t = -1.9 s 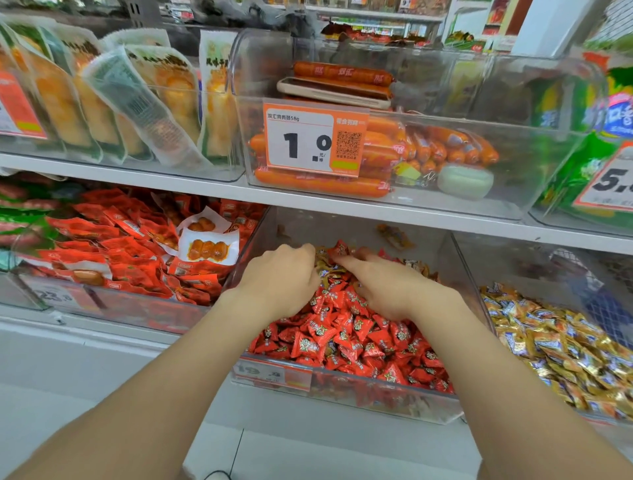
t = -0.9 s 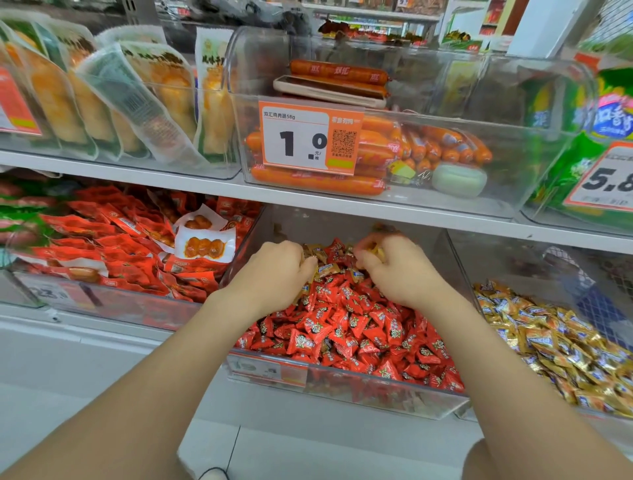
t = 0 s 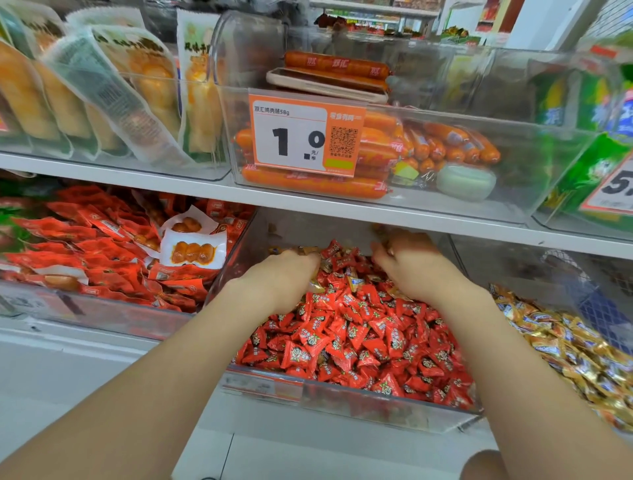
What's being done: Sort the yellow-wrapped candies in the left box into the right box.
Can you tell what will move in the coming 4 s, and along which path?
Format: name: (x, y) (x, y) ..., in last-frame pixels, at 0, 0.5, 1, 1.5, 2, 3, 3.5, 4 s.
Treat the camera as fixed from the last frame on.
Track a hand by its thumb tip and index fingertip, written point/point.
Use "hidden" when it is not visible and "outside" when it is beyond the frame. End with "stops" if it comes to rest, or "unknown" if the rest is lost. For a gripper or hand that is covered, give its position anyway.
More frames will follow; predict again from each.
bunch of yellow-wrapped candies: (316, 286) (324, 267) (409, 324) (574, 316) hidden hidden hidden hidden
bunch of yellow-wrapped candies: (366, 271) (360, 278) (489, 293) (597, 322) hidden hidden hidden hidden
left hand: (299, 283)/(308, 274) (330, 266)/(327, 264) (438, 299)/(437, 299) (591, 323)/(577, 310) (497, 319)/(495, 313) (307, 314)/(311, 281) (321, 361)/(315, 350) (316, 309)/(329, 319)
right hand: (377, 249)/(379, 249) (344, 286)/(346, 277) (478, 275)/(491, 311) (596, 335)/(585, 315) (532, 328)/(499, 318) (352, 303)/(352, 290) (363, 352)/(356, 324) (354, 345)/(350, 314)

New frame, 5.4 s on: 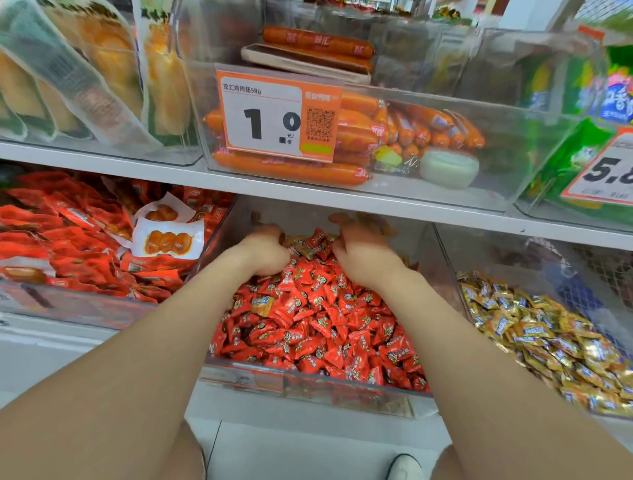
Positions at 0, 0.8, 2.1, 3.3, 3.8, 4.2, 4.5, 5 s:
bunch of yellow-wrapped candies: hidden hidden hidden (306, 310) (318, 334) hidden hidden hidden
bunch of yellow-wrapped candies: hidden (358, 287) (362, 279) (379, 269) (348, 274) (328, 277) (335, 270) (340, 255)
left hand: (277, 255)/(281, 239) (261, 269)/(320, 253) (290, 285)/(301, 283) (321, 315)/(296, 334) (327, 350)/(309, 343) (283, 262)/(260, 264) (287, 246)/(267, 276) (289, 290)/(268, 292)
right hand: (336, 239)/(331, 220) (366, 261)/(349, 278) (345, 277)/(332, 292) (356, 258)/(347, 274) (354, 253)/(342, 264) (303, 308)/(320, 275) (320, 279)/(339, 287) (330, 253)/(317, 259)

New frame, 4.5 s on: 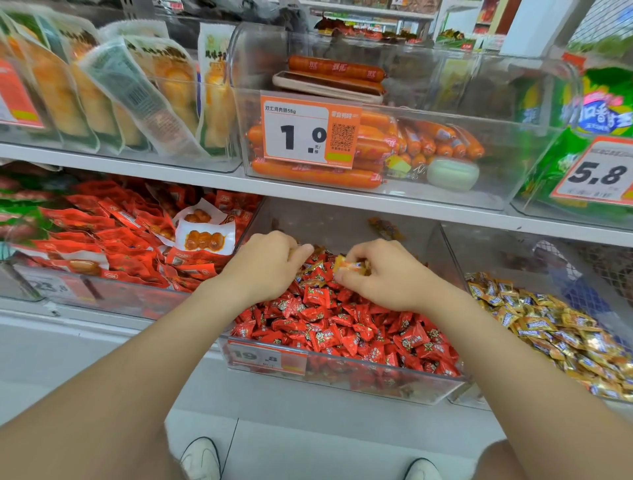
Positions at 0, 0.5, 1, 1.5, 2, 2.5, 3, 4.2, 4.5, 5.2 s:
bunch of yellow-wrapped candies: hidden hidden hidden hidden hidden hidden hidden (478, 297) (549, 314) hidden
bunch of yellow-wrapped candies: (351, 265) (356, 252) hidden hidden hidden (349, 274) (349, 261) (572, 301) (599, 323) hidden
left hand: (309, 244)/(291, 271) (309, 285)/(290, 287) (298, 271)/(297, 266) (296, 274)/(299, 277) (296, 267)/(296, 269) (304, 249)/(305, 253) (320, 272)/(311, 271) (511, 302)/(495, 320) (577, 329)/(550, 300) (359, 262)/(332, 256)
right hand: (338, 273)/(355, 281) (346, 251)/(335, 256) (314, 264)/(304, 259) (327, 246)/(346, 257) (314, 263)/(306, 269) (343, 261)/(357, 277) (339, 269)/(334, 256) (546, 304)/(546, 297) (600, 340)/(577, 298) (445, 281)/(423, 266)

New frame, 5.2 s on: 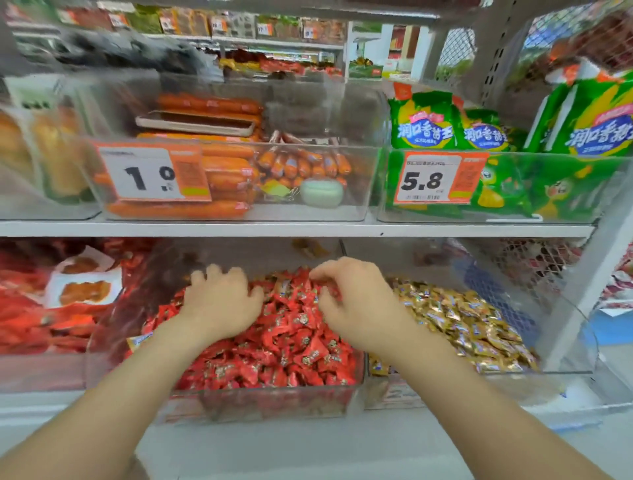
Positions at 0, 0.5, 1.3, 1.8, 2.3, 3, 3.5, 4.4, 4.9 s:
handful of red-wrapped candies: hidden (251, 288) (249, 267) (237, 326) (243, 337) (238, 331) hidden hidden hidden
left hand: (257, 286)/(234, 284) (235, 255)/(219, 263) (240, 244)/(242, 241) (231, 362)/(233, 306) (231, 378)/(235, 303) (220, 343)/(222, 298) (237, 360)/(242, 310) (218, 295)/(241, 289) (230, 312)/(223, 301)
right hand: (327, 292)/(310, 281) (243, 272)/(292, 265) (241, 294)/(245, 255) (254, 371)/(233, 300) (266, 386)/(245, 297) (264, 356)/(255, 319) (267, 321)/(264, 322) (287, 288)/(295, 306) (277, 298)/(280, 283)

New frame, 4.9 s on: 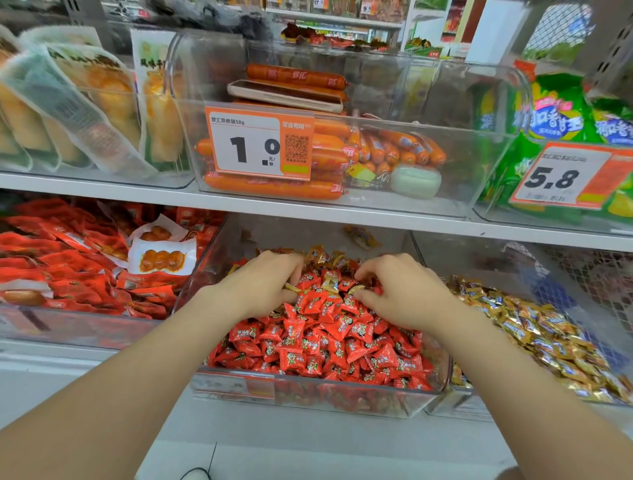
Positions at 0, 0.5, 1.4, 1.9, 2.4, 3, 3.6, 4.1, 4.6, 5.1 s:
bunch of yellow-wrapped candies: (292, 287) (281, 291) (280, 292) (279, 292) (282, 297) (289, 272) (285, 277) (282, 281) hidden hidden
bunch of yellow-wrapped candies: (357, 289) hidden hidden (358, 271) (360, 288) (339, 284) (363, 261) (347, 282) (333, 276) (350, 247)
left hand: (296, 297)/(291, 285) (287, 301)/(284, 293) (293, 286)/(282, 295) (291, 311)/(278, 298) (303, 315)/(287, 309) (311, 270)/(284, 286) (307, 304)/(304, 290) (297, 288)/(274, 296) (290, 262)/(291, 261) (307, 276)/(304, 252)
right hand: (351, 289)/(351, 273) (370, 263)/(369, 282) (323, 249)/(341, 275) (336, 269)/(339, 276) (338, 306)/(339, 291) (317, 303)/(324, 273) (340, 266)/(353, 267) (318, 290)/(331, 293) (314, 286)/(332, 295) (333, 244)/(335, 250)

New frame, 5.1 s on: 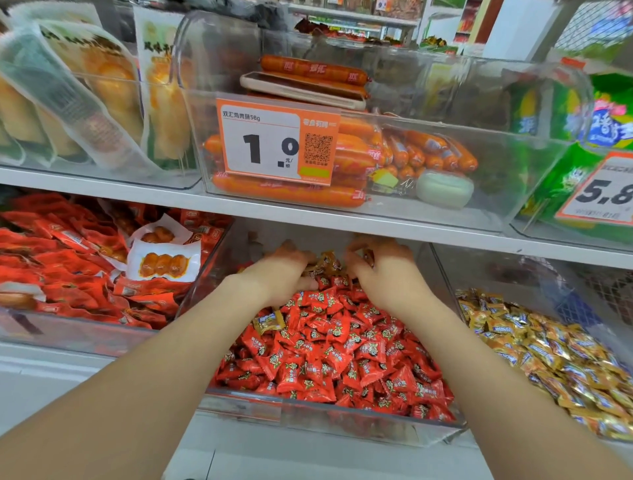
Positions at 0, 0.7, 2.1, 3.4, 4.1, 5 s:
bunch of yellow-wrapped candies: hidden (286, 265) (555, 339) hidden hidden hidden
bunch of yellow-wrapped candies: (365, 256) hidden (567, 334) hidden hidden hidden
left hand: (317, 284)/(314, 258) (288, 262)/(281, 263) (575, 360)/(549, 333) (305, 314)/(309, 270) (313, 292)/(308, 277) (274, 263)/(289, 280)
right hand: (347, 252)/(348, 259) (310, 284)/(306, 262) (578, 338)/(561, 316) (352, 271)/(339, 267) (327, 286)/(315, 278) (313, 282)/(307, 287)

